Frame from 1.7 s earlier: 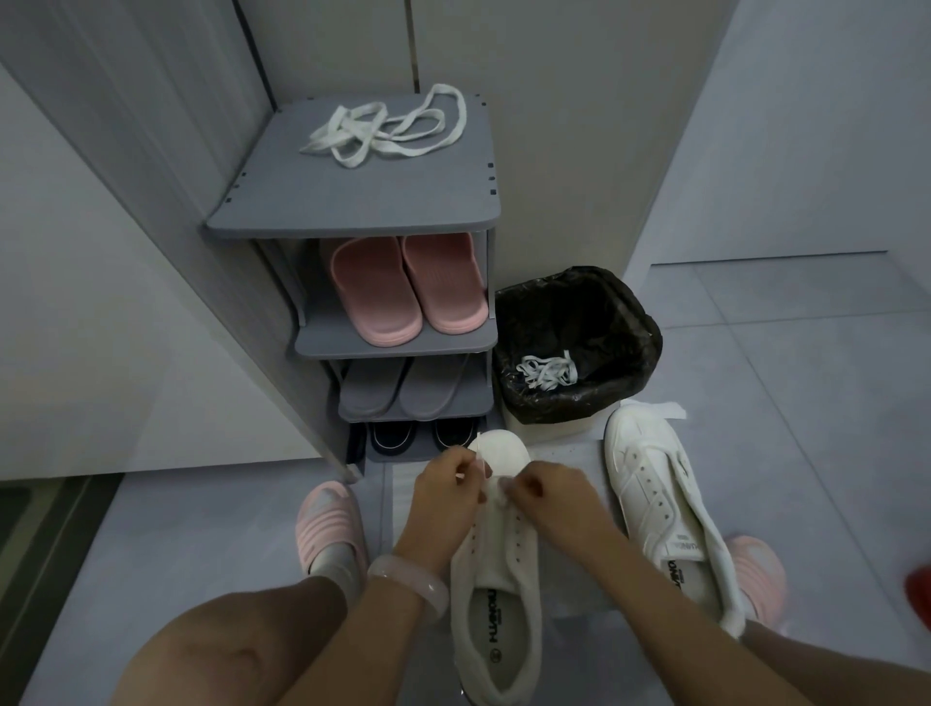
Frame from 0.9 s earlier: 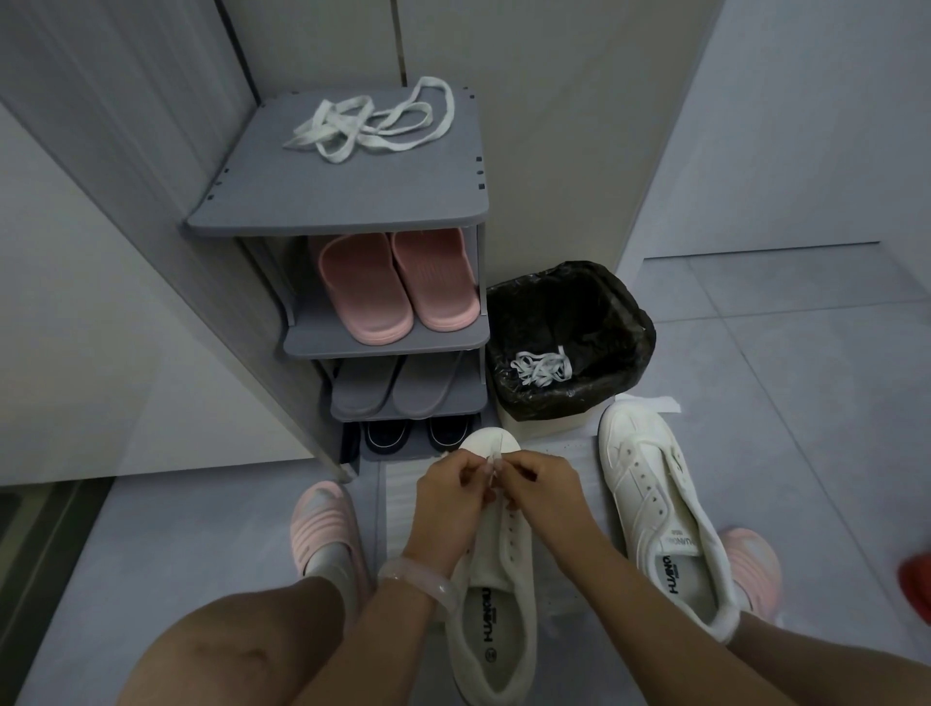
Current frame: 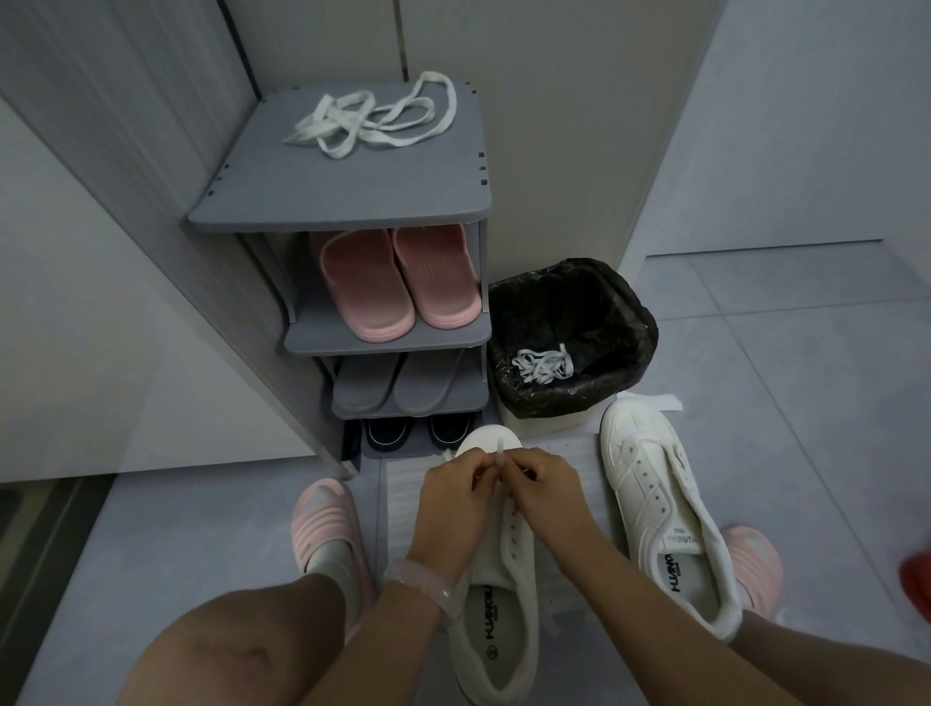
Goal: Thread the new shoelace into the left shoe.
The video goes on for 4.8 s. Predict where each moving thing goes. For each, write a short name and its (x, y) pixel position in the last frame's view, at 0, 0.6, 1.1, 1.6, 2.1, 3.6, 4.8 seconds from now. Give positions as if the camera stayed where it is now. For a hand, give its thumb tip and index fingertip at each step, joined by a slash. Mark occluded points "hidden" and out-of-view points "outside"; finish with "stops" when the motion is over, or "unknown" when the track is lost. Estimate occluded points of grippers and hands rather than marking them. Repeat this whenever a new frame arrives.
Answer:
white flat shoelace: (498, 463) (493, 459) (521, 449) (505, 493) (494, 475) (485, 478) (533, 542)
left hand: (493, 461)/(499, 467) (514, 527)/(526, 502) (511, 484)/(521, 473) (496, 482)/(509, 479) (497, 531)/(524, 522) (482, 471)/(498, 468) (456, 467)/(472, 460)
right hand: (499, 451)/(485, 469) (497, 406)/(476, 425) (514, 393)/(492, 419) (510, 489)/(485, 484) (506, 458)/(502, 489) (484, 496)/(477, 479) (564, 490)/(549, 463)

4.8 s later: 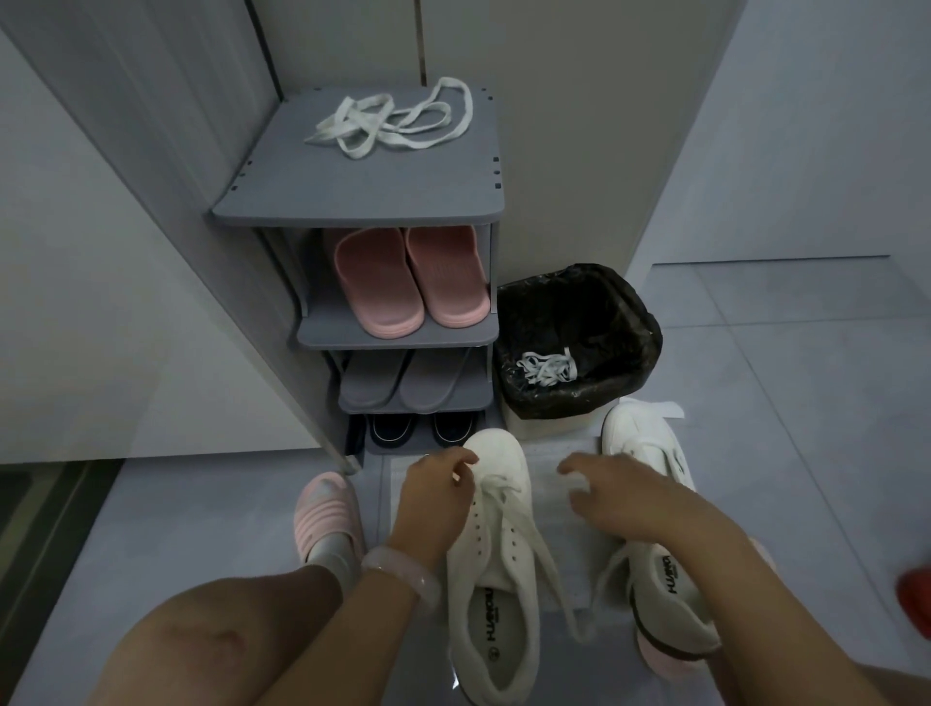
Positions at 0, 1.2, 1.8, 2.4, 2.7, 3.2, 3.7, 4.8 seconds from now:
white flat shoelace: (532, 539) (554, 595) (559, 592) (553, 596) (553, 580) (550, 561) (548, 532) (511, 445)
left hand: (460, 463)/(475, 456) (488, 508)/(461, 495) (471, 473)/(479, 474) (469, 477)/(479, 484) (480, 499)/(470, 492) (490, 505)/(476, 479) (542, 517)/(531, 523) (518, 437)/(524, 441)
right hand: (565, 487)/(551, 462) (498, 505)/(501, 524) (508, 503)/(508, 512) (496, 513)/(491, 525) (508, 504)/(508, 527) (519, 504)/(527, 518) (518, 450)/(527, 484) (465, 480)/(454, 469)

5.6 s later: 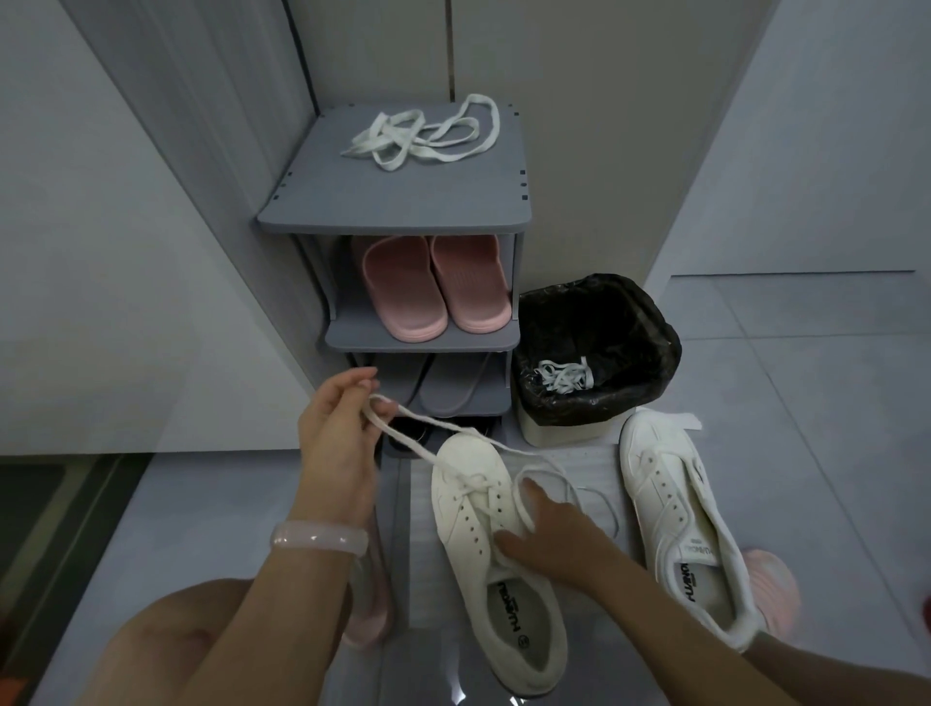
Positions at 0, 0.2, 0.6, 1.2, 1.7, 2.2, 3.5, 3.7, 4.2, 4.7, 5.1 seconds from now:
white canvas sneaker: (493, 556) (492, 557) (509, 554) stops
white flat shoelace: (458, 444) (463, 446) (477, 448) (559, 443) (540, 480) (553, 441) (513, 474) (513, 475) (514, 474) (464, 484) (523, 480)
left hand: (367, 385)/(378, 373) (377, 385)/(390, 373) (389, 389)/(406, 378) (482, 469)/(491, 498) (509, 439)/(514, 416) (508, 442)/(513, 458) (505, 490)/(527, 482) (507, 491)/(530, 484) (519, 490)/(534, 481) (514, 484)/(513, 489) (529, 458)/(529, 475)
right hand: (489, 529)/(518, 472) (479, 548)/(518, 507) (520, 502)/(540, 500) (697, 367)/(690, 360) (601, 384)/(556, 404) (661, 370)/(634, 368) (551, 483)/(543, 480) (552, 481)/(546, 486) (535, 481)/(540, 491) (516, 519)/(518, 461) (514, 514)/(520, 466)

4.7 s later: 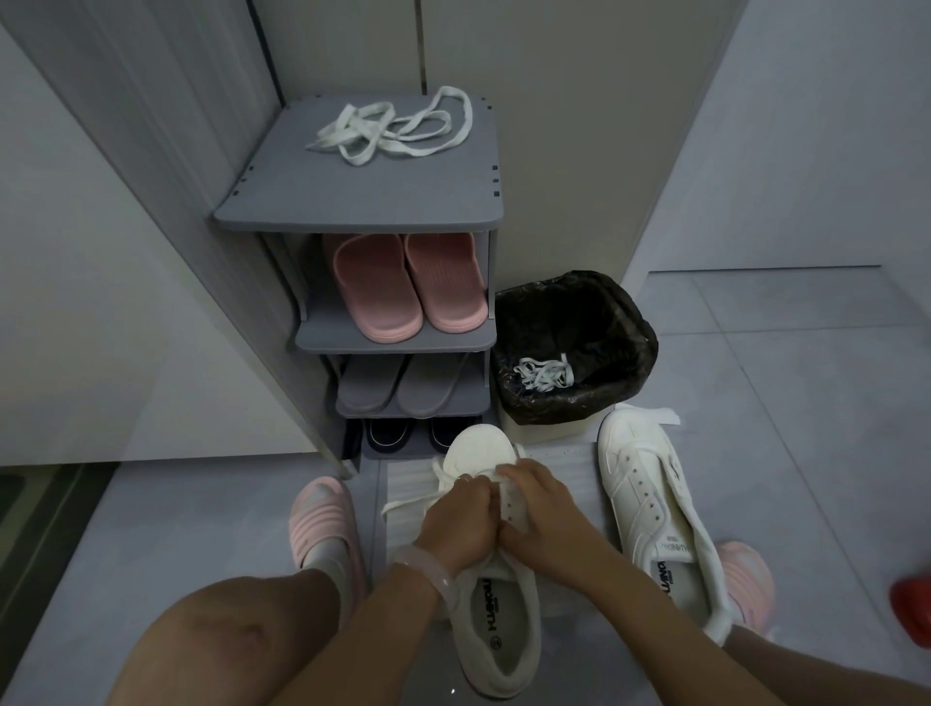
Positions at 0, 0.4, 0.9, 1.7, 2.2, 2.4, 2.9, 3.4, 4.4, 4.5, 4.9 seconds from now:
white flat shoelace: (441, 488) (497, 485) (486, 475) (530, 447) (522, 455) (488, 468) (473, 486) (437, 451) (501, 482) stops
left hand: (492, 486)/(492, 491) (504, 462)/(502, 480) (477, 473)/(463, 468) (484, 479)/(475, 456) (489, 485)/(487, 486) (434, 440)/(437, 449) (486, 482)/(485, 474) (418, 428)/(411, 415) (477, 479)/(472, 478) (479, 480)/(474, 480) (479, 479)/(480, 483)
right hand: (493, 522)/(495, 462) (491, 518)/(498, 468) (531, 460)/(532, 497) (580, 470)/(582, 477) (488, 524)/(501, 454) (486, 523)/(504, 453) (480, 521)/(513, 433) (480, 521)/(508, 439) (531, 476)/(532, 487) (532, 473)/(516, 478) (529, 470)/(531, 479)

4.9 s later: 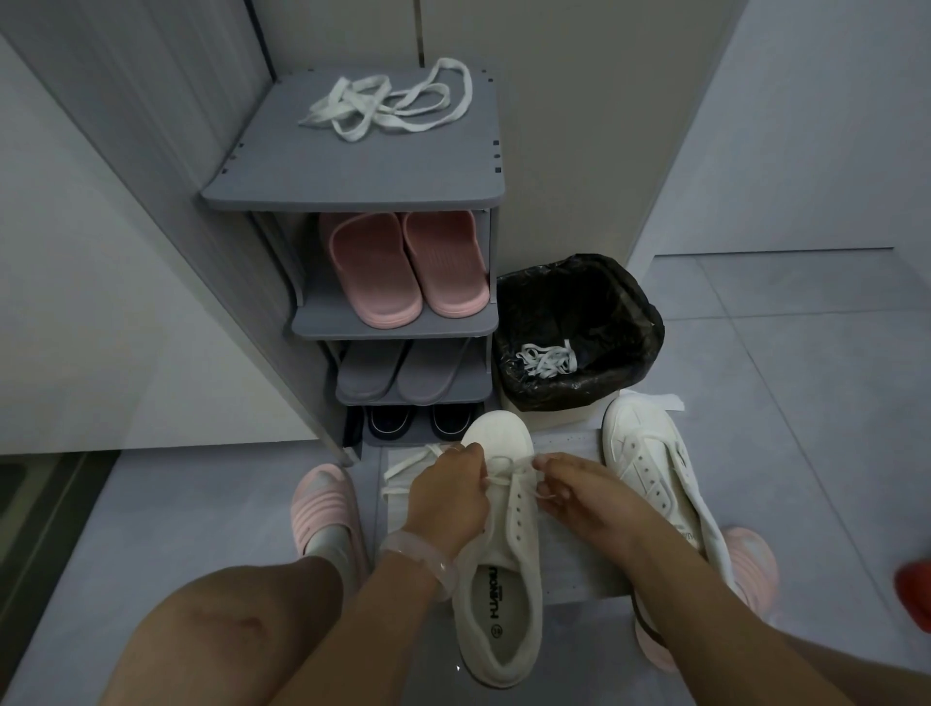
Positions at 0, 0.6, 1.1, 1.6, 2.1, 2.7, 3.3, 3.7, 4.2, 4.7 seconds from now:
white flat shoelace: (502, 475) (508, 469) (500, 474) (489, 459) (506, 457) (534, 467) (532, 496) (533, 465) (494, 464) (472, 466)
left hand: (481, 467)/(482, 471) (483, 470)/(478, 469) (495, 466)/(487, 465) (456, 394)/(470, 405) (499, 418)/(512, 416) (430, 421)/(457, 376) (484, 381)/(517, 396) (498, 450)/(492, 484) (430, 389)/(439, 405) (435, 365)/(461, 382)
right hand: (532, 458)/(534, 466) (558, 457)/(552, 460) (502, 494)/(509, 434) (500, 505)/(509, 437) (499, 465)/(501, 470) (682, 319)/(671, 287) (576, 378)/(567, 442) (612, 354)/(603, 353) (505, 424)/(476, 429) (478, 485)/(466, 509)

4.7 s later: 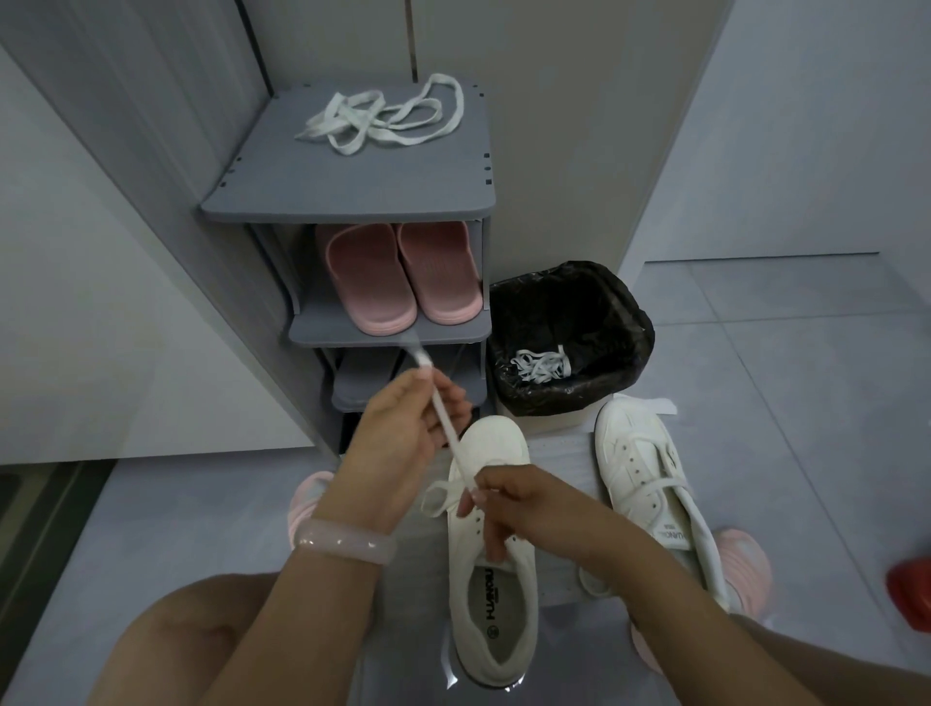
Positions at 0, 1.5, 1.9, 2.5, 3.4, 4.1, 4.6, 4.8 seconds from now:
white flat shoelace: (465, 469) (495, 470) (495, 468) (495, 470) (545, 462) (481, 482) (493, 475) (532, 475)
left hand: (429, 370)/(454, 386) (451, 469)/(463, 474) (450, 468)/(468, 469) (486, 486)/(478, 487) (471, 496)/(453, 518) (478, 495)/(472, 513) (465, 496)/(457, 522) (469, 497)/(470, 513)
right hand: (472, 487)/(461, 511) (496, 493)/(472, 478) (498, 490)/(474, 469) (491, 488)/(474, 473) (790, 333)/(744, 363) (496, 476)/(497, 474) (523, 458)/(526, 465) (633, 446)/(644, 453)

